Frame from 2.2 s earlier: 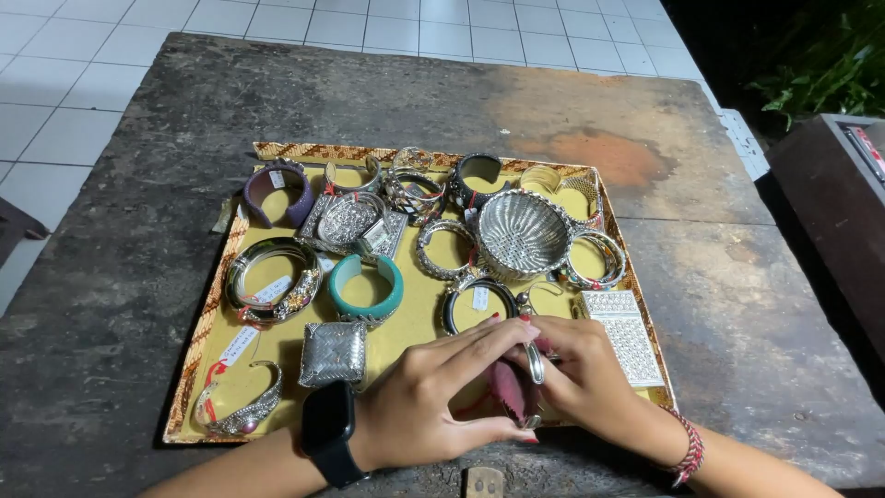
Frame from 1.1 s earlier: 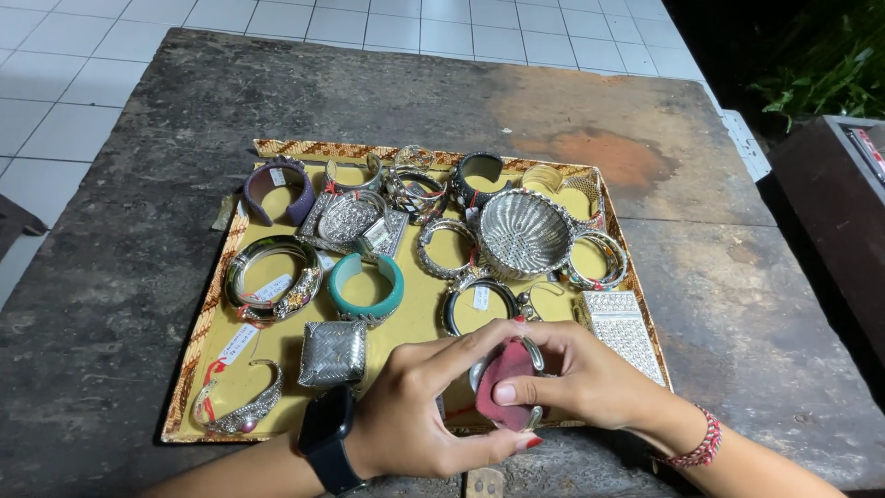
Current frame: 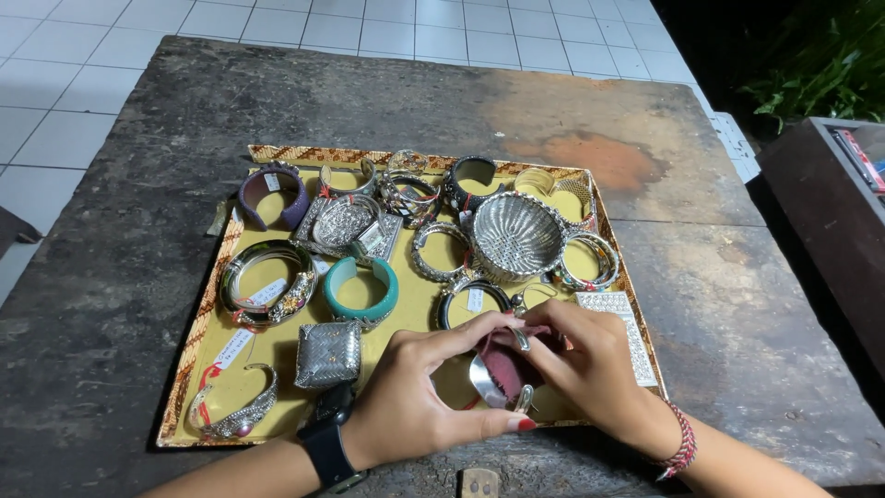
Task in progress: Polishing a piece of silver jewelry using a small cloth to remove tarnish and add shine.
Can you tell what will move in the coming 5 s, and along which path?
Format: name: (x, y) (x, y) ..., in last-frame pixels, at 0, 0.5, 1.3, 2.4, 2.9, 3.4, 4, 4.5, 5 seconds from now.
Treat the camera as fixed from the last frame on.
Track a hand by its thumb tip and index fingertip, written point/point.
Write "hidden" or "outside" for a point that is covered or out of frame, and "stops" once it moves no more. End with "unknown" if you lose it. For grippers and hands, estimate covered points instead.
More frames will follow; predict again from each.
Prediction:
ornate silver cuff bracelet: (501, 373) (504, 378) (501, 359) (494, 340) (507, 369) (492, 334) (489, 353) (472, 327) (464, 340)
maroon polishing cloth: (509, 364) (518, 348) (537, 335) (512, 352) (523, 357) (516, 361) (489, 389) (492, 366) (502, 331)
left hand: (522, 420)/(518, 317) (508, 402)/(527, 346) (506, 394)/(505, 317) (503, 378)/(510, 309) (501, 387)/(530, 326) (470, 348)/(488, 282) (454, 348)/(495, 312) (470, 319)/(469, 322) (459, 317)/(467, 294)
right hand: (525, 332)/(533, 338) (525, 350)/(533, 323) (549, 313)/(565, 323) (512, 342)/(502, 295) (518, 347)/(490, 318) (510, 370)/(509, 301) (508, 380)/(524, 339) (524, 307)/(490, 332) (533, 302)/(508, 294)

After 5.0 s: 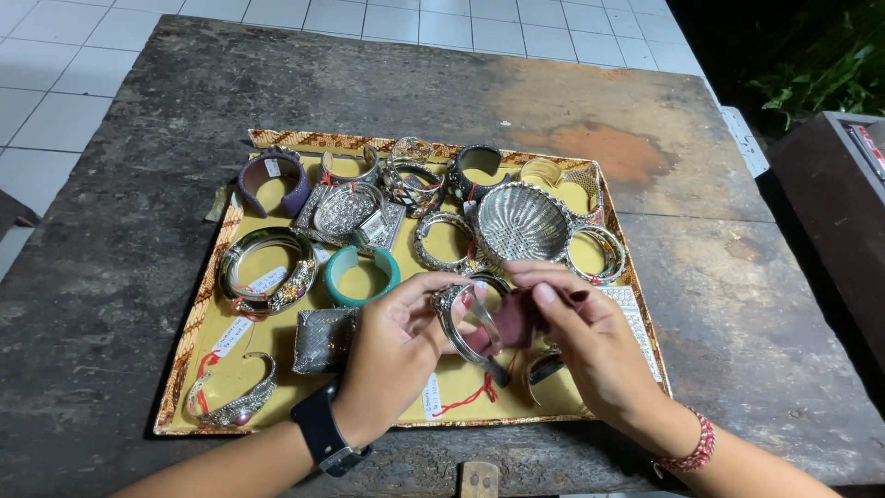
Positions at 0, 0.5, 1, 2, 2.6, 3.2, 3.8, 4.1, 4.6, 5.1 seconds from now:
ornate silver cuff bracelet: (470, 332) (484, 355) (487, 355) (487, 337) (486, 335) (504, 330) (508, 332) (514, 330) stops
maroon polishing cloth: (509, 324) (487, 299) (486, 301) (531, 313) (510, 303) (515, 293) (521, 302) (529, 288) (519, 286) (532, 301)
left hand: (466, 309)/(473, 286) (486, 343)/(463, 360) (479, 343)/(459, 368) (469, 328)/(477, 320) (471, 331)/(482, 324) (471, 315)/(492, 325) (482, 324)/(500, 329) (489, 327)/(510, 323) (492, 333)/(505, 319) (492, 332)/(502, 320)
right hand: (541, 295)/(515, 286) (522, 349)/(501, 325) (524, 356)/(497, 328) (523, 327)/(526, 295) (520, 324)/(511, 293) (535, 312)/(507, 274) (543, 304)/(501, 279) (546, 297)/(549, 283) (545, 292)/(544, 288) (535, 294)/(525, 286)

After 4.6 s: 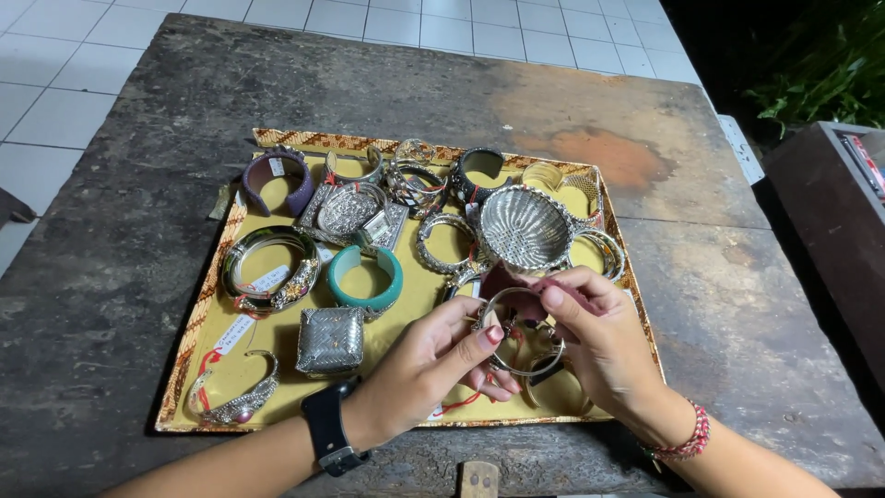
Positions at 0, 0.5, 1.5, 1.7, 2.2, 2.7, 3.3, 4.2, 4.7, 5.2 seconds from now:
ornate silver cuff bracelet: (521, 331) (519, 331) (516, 331) (518, 334) (521, 330) (512, 328) (509, 322) (485, 319) stops
maroon polishing cloth: (523, 290) (535, 305) (522, 308) (526, 312) (525, 304) (528, 312) (529, 309) (526, 298) (548, 291) (530, 271)
left hand: (497, 336)/(509, 323) (497, 335)/(506, 324) (496, 331)/(513, 321) (497, 333)/(517, 321) (496, 333)/(507, 325) (490, 324)/(508, 322) (485, 319)/(490, 328) (504, 350)/(486, 316) (497, 343)/(487, 326) (498, 338)/(507, 340)
right hand: (548, 296)/(546, 293) (539, 298)/(528, 291) (544, 294)/(502, 281) (550, 299)/(498, 285) (537, 303)/(530, 293) (552, 295)/(513, 279) (551, 293)/(522, 278) (531, 298)/(532, 297) (565, 257)/(537, 285) (555, 281)/(536, 271)

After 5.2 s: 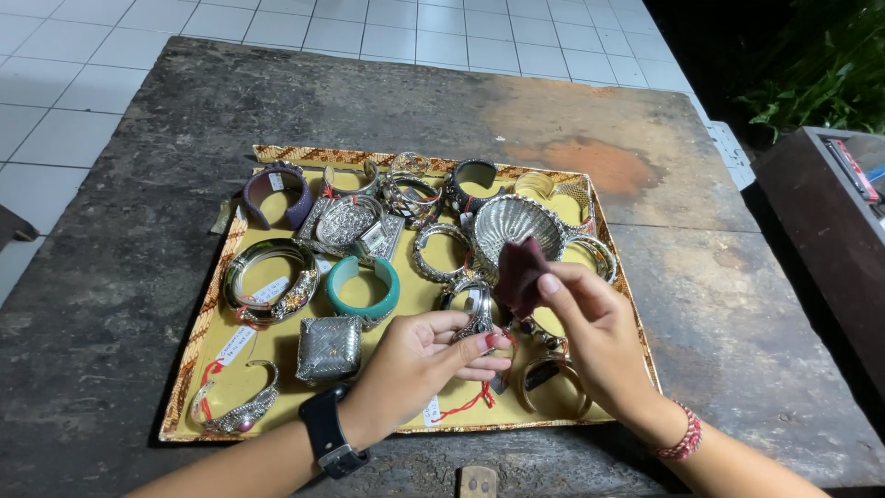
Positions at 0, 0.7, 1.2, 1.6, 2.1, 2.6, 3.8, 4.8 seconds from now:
ornate silver cuff bracelet: (481, 318) (496, 373) (507, 382) hidden hidden hidden (504, 370) (501, 368)
maroon polishing cloth: (521, 277) (500, 327) (510, 327) (500, 346) (501, 342) (502, 341) (505, 322) (501, 320)
left hand: (492, 343)/(501, 344) (512, 390)/(521, 386) (513, 400)/(486, 415) (512, 393)/(525, 393) (511, 395)/(522, 390) (512, 398)/(504, 399) (507, 391)/(529, 369) (508, 386)/(523, 374)
right hand: (545, 286)/(527, 277) (509, 329)/(498, 310) (514, 328)/(502, 318) (497, 355)/(479, 304) (503, 355)/(481, 307) (503, 355)/(480, 309) (511, 318)/(486, 329) (512, 323)/(489, 326)

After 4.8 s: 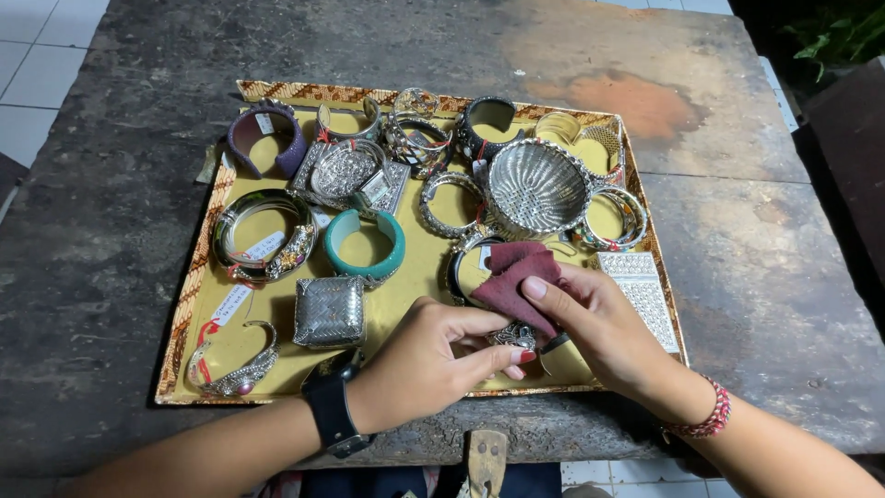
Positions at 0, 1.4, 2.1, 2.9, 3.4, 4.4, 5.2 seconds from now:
ornate silver cuff bracelet: (516, 336) (518, 332) (504, 331) (517, 325) (522, 331) (515, 355) (523, 329)
maroon polishing cloth: (517, 282) (529, 281) (524, 291) (539, 280) (537, 282) (523, 302) (538, 275)
left hand: (524, 356)/(540, 342) (523, 355)/(535, 325) (518, 345)/(497, 354) (516, 356)/(522, 333) (514, 355)/(520, 343) (518, 368)/(527, 353) (520, 357)/(525, 334)
right hand: (530, 286)/(503, 288) (534, 285)/(512, 285) (533, 303)/(518, 264) (549, 284)/(532, 273) (538, 289)/(518, 268) (526, 323)/(539, 300) (546, 292)/(518, 272)

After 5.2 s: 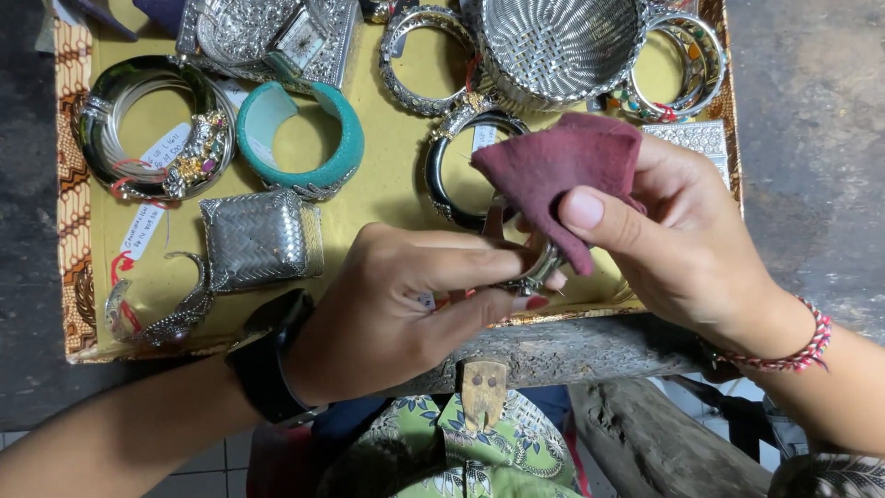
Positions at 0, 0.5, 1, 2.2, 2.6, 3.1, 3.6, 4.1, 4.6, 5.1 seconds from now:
ornate silver cuff bracelet: (534, 263) (518, 281) (517, 284) (509, 278) (516, 240) (505, 245) (505, 248) (492, 232) (482, 232) (478, 228)
maroon polishing cloth: (560, 177) (532, 199) (537, 197) (536, 189) (580, 177) (574, 192) (575, 194) (569, 209) (555, 221) (549, 214)
left hand: (527, 303)/(536, 269) (521, 301)/(538, 281) (520, 301)/(526, 299) (518, 293)/(535, 281) (509, 281)/(522, 265) (515, 286)/(504, 284) (520, 291)/(510, 293) (523, 305)/(529, 279) (506, 289)/(462, 315) (512, 287)/(472, 314)
right hand: (571, 208)/(528, 170) (545, 231)/(531, 176) (536, 227)/(516, 195) (531, 250)/(532, 212) (566, 212)/(571, 242) (558, 239)/(579, 239) (555, 240)/(578, 233) (540, 265)/(554, 218) (514, 276)/(514, 185) (516, 267)/(511, 199)

